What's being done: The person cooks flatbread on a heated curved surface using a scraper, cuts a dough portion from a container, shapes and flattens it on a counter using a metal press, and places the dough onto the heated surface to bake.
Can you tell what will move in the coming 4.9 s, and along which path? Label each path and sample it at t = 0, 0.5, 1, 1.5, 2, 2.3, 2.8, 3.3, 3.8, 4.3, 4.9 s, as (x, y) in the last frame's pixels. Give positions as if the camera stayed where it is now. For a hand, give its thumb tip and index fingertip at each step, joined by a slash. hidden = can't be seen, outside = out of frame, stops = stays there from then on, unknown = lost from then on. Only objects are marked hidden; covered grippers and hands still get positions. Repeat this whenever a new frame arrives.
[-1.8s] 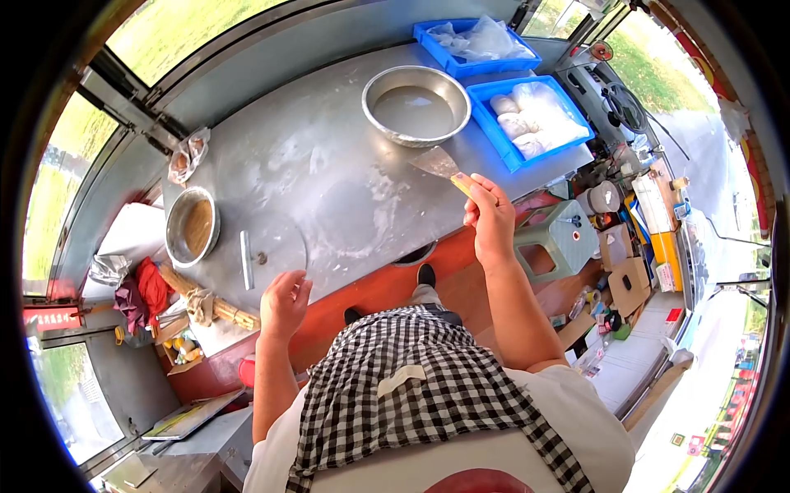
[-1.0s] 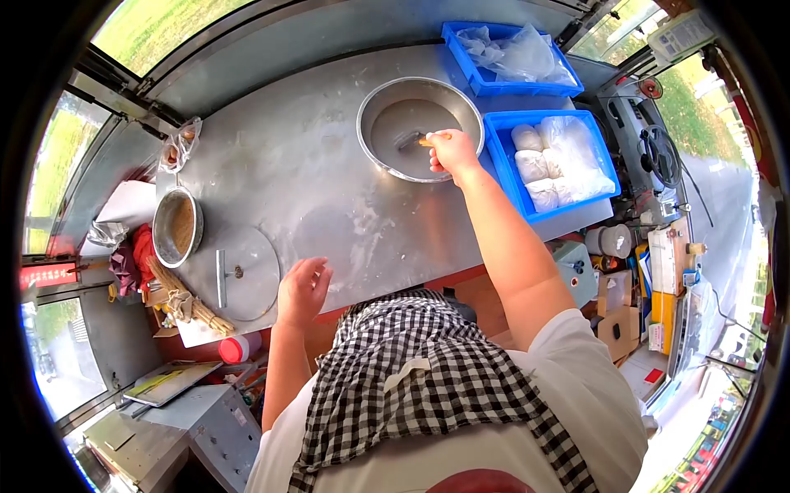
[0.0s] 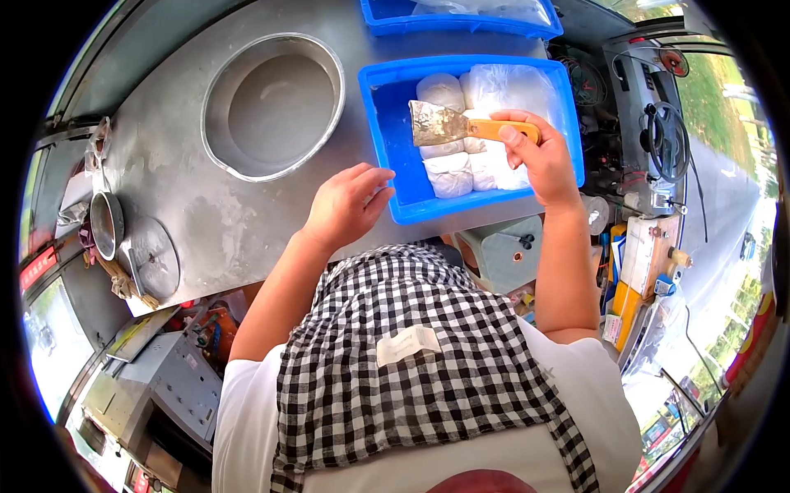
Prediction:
metal scraper with yellow wooden handle: (469, 127) (480, 187) (486, 146) (452, 160) (445, 155) (457, 150) (472, 139) (460, 147) (446, 159) (440, 157) (435, 160)
white dough portion: (449, 175) (449, 175) (449, 175) (449, 175) (449, 175) (449, 175) (449, 175) (449, 175) (449, 175) (436, 170) (433, 174)
left hand: (386, 191)/(389, 178) (412, 192)/(417, 182) (449, 207)/(450, 177) (450, 204)/(454, 170) (448, 209)/(454, 177) (377, 145)/(370, 127) (287, 104)/(278, 104) (423, 162)/(422, 149) (456, 209)/(454, 166) (452, 209)/(453, 175) (449, 209)/(450, 176)
right hand: (504, 130)/(494, 119) (484, 193)/(471, 183) (504, 156)/(495, 140) (470, 164)/(459, 151) (461, 154)/(451, 147) (477, 155)/(468, 143) (493, 149)/(486, 133) (479, 153)/(471, 140) (465, 161)/(452, 151) (458, 161)/(450, 151) (450, 163)/(443, 154)

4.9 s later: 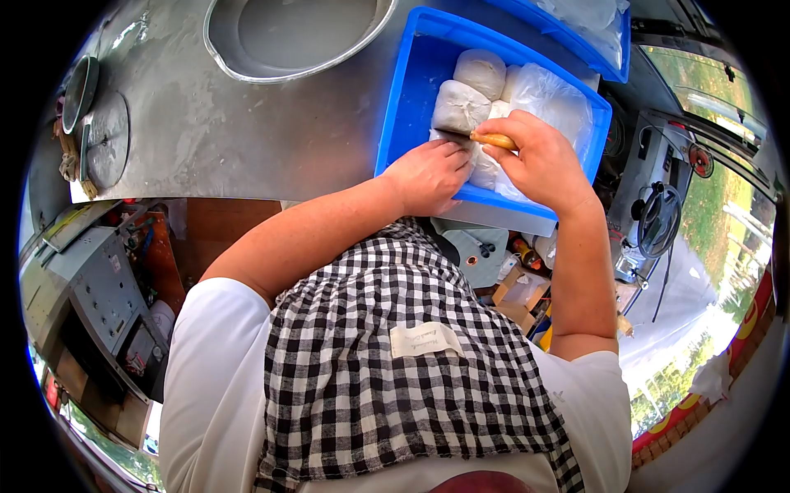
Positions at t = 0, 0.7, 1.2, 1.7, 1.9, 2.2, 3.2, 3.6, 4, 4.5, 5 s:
metal scraper with yellow wooden handle: (475, 137) (463, 134) (470, 132) (490, 130) (522, 149) (516, 182) (503, 180) (500, 174) (498, 169) (496, 168) (501, 175)
left hand: (453, 198)/(471, 163) (447, 196)/(453, 171) (445, 198)/(458, 171) (448, 195)/(461, 170) (448, 195)/(468, 169) (449, 196)/(465, 168) (448, 195)/(460, 163) stops
right hand: (492, 148)/(487, 135) (482, 141)/(474, 126) (488, 141)/(480, 127) (509, 138)/(505, 125) (539, 153)/(542, 146) (532, 187)/(537, 182) (514, 183)/(524, 180) (507, 178)/(518, 175) (501, 166)/(510, 166) (503, 166)/(505, 166) (509, 173)/(513, 174)

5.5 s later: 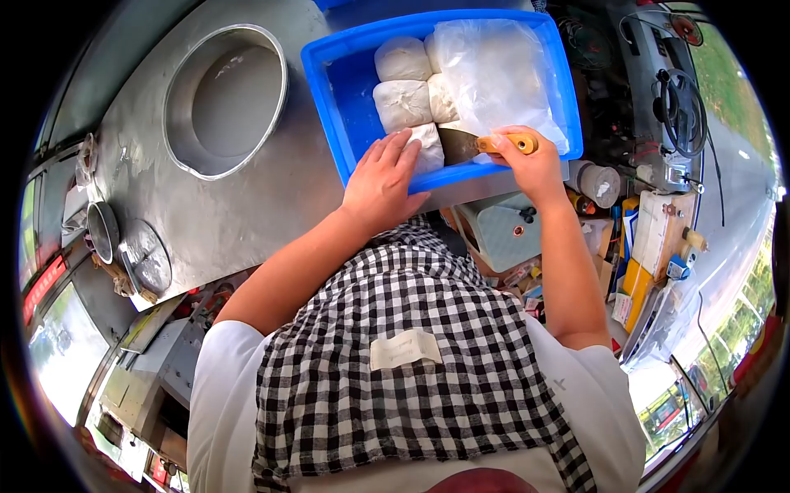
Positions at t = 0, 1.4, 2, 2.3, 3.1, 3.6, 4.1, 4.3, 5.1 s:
metal scraper with yellow wooden handle: (481, 144) (384, 152) (315, 98) (275, 73) (253, 52) (223, 74) (271, 63) (250, 91) (205, 189)
white dough portion: (422, 148) (331, 134) (228, 115) (236, 99) (243, 94) (235, 99) (156, 169) (177, 191) (190, 199)
left hand: (425, 190)/(419, 141) (343, 131)/(315, 104) (199, 98)/(218, 89) (235, 109)/(226, 76) (219, 94)/(209, 90) (203, 73)/(221, 71) (127, 165)/(140, 146) (175, 186)/(162, 178) (199, 214)/(173, 195)
right hand: (497, 136)/(499, 137) (400, 145)/(414, 141) (330, 80)/(347, 80) (280, 49)/(298, 51) (239, 39)/(257, 38) (215, 50)/(231, 51) (268, 29)/(280, 34) (239, 64)/(253, 65) (191, 192)/(204, 184)

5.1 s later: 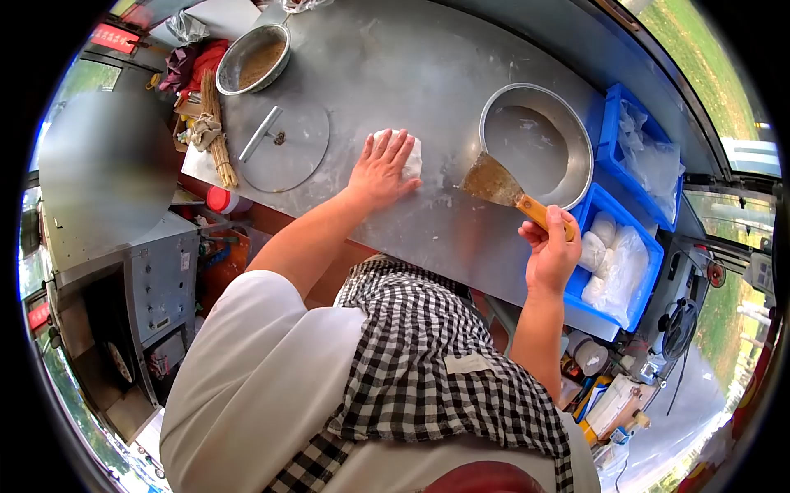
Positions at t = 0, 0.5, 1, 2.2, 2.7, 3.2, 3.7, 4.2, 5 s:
metal scraper with yellow wooden handle: (520, 200) (499, 191) (460, 165) stops
small metal bowl of brown seeds: (254, 60) (254, 60) (254, 60) (254, 60) (254, 60) (254, 60) (395, 9) (425, 22) (425, 41)
left hand: (416, 181)/(409, 139) (416, 171)/(409, 136) (350, 162)/(347, 136) stops
right hand: (555, 208)/(550, 208) (517, 204)/(519, 193) (424, 193)/(439, 165) (398, 132)/(386, 143) (330, 61)/(328, 70) (280, 56)/(284, 62) (413, 37)/(411, 42) (437, 43)/(435, 53) (421, 16)/(415, 25)

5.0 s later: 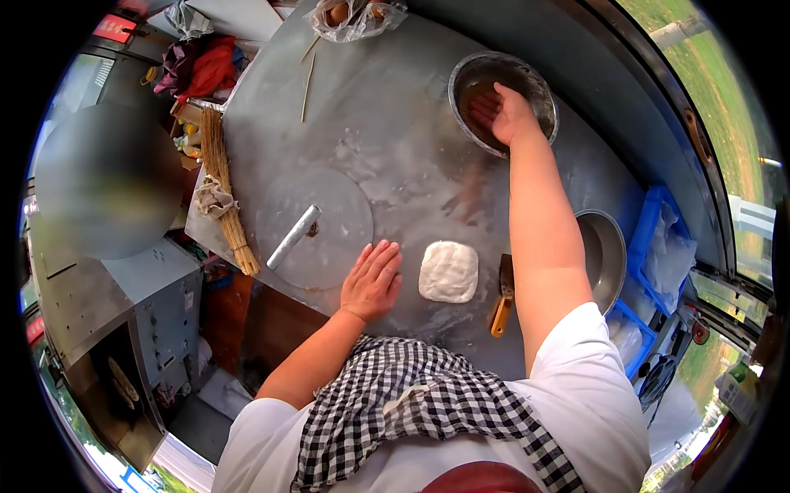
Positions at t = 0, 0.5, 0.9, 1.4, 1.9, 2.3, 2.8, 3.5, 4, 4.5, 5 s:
left hand: (395, 276)/(399, 255) (396, 276)/(399, 256) (397, 276)/(402, 255) (397, 277)/(401, 258) (472, 288)/(478, 250) (470, 298)/(482, 258) (463, 318)/(482, 287) (443, 317)/(452, 280) (407, 313)/(420, 289) (382, 311)/(387, 288) (386, 306)/(388, 283)
right hand: (497, 85)/(484, 91) (486, 217)/(466, 224) (482, 250)/(464, 252) (472, 259)/(449, 259) (523, 306)/(501, 301) (527, 337)/(507, 333) (524, 334)/(506, 331) (480, 271)/(464, 271) (471, 271)/(456, 268) (455, 254)/(436, 251) (443, 284)/(424, 281)

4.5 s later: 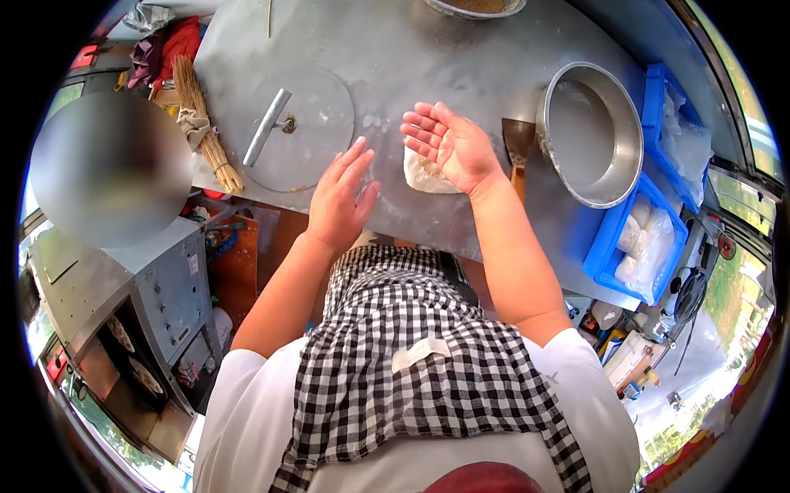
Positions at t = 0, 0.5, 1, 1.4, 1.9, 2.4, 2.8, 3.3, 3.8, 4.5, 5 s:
metal scraper with yellow wooden handle: (518, 160) (518, 160) (518, 160) (518, 160) (518, 160) (528, 151) (535, 166) stops
round metal press with T-handle: (290, 127) (290, 127) (290, 127) (290, 127) (290, 127) (302, 122) (437, 154) (461, 163) (451, 160) stops
left hand: (372, 185)/(372, 153) (375, 175)/(372, 146) (365, 177)/(360, 151) (365, 190)/(358, 163) (294, 142)/(275, 118) (289, 122)/(275, 120) (435, 154)/(426, 141) (427, 130)/(424, 121) (442, 136)/(443, 103) (447, 134)/(441, 96) (446, 133)/(437, 94)
right hand: (442, 105)/(421, 109) (438, 145)/(418, 151) (575, 122)/(576, 116) (578, 133)/(578, 130) (469, 143)/(464, 131) (509, 175)/(523, 152) (519, 174)/(533, 155) (509, 181)/(520, 158) (468, 140)/(483, 110) (464, 138)/(482, 105) (463, 134)/(480, 101)

